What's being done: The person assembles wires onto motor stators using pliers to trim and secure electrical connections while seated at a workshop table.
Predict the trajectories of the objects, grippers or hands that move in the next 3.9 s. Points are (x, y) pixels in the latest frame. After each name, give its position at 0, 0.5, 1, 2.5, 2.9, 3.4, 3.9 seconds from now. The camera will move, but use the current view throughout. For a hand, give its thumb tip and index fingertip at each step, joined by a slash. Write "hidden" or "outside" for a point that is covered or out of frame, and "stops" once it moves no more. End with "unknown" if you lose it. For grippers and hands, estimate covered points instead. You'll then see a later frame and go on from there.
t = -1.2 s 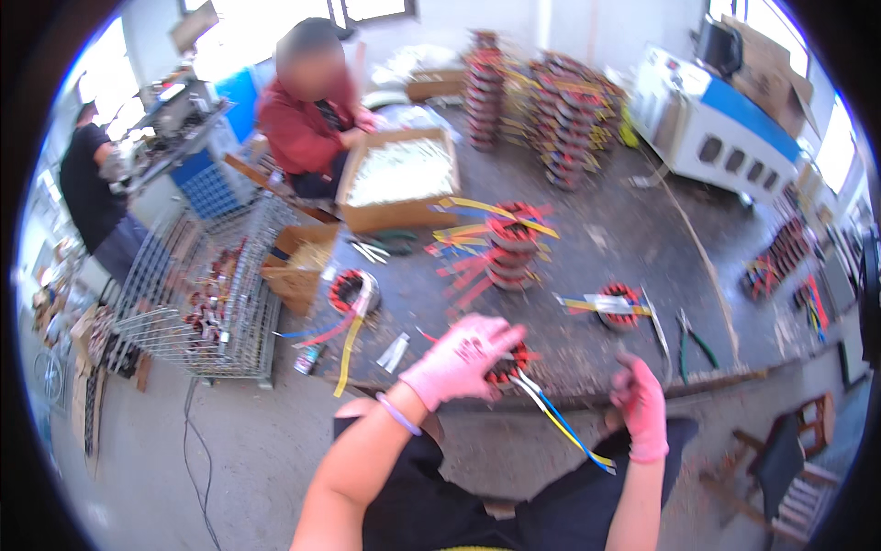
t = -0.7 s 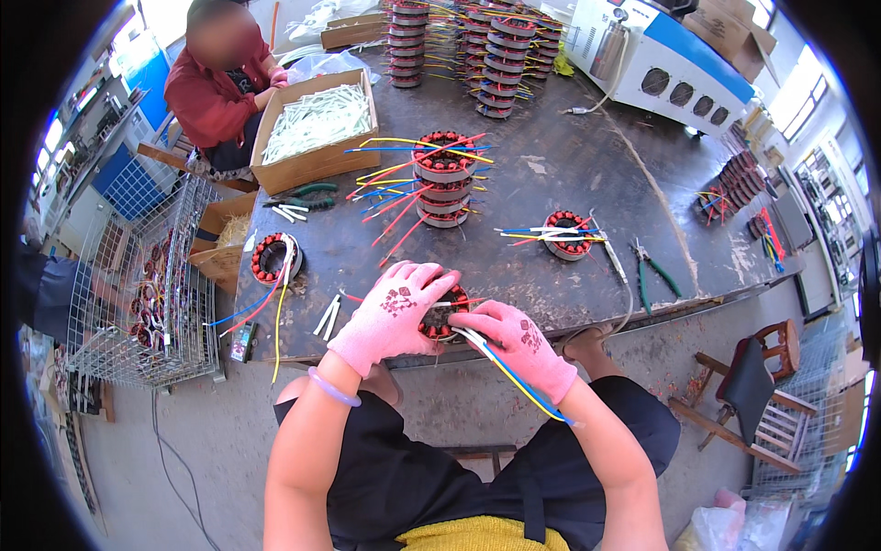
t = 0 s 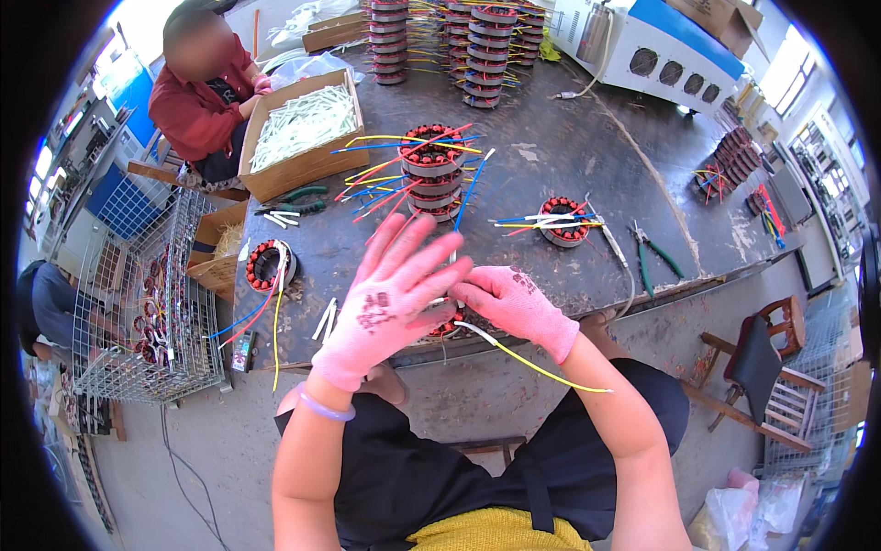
left hand: (439, 307)/(459, 260) (438, 308)/(450, 294) (436, 312)/(445, 302) (451, 344)/(447, 267) (453, 345)/(447, 260) (421, 310)/(440, 291) (426, 323)/(448, 307)
right hand: (458, 293)/(456, 293) (464, 319)/(463, 298) (486, 313)/(485, 316) (480, 345)/(475, 312) (479, 298)/(479, 297) (479, 310)/(466, 291) (495, 316)/(490, 309)

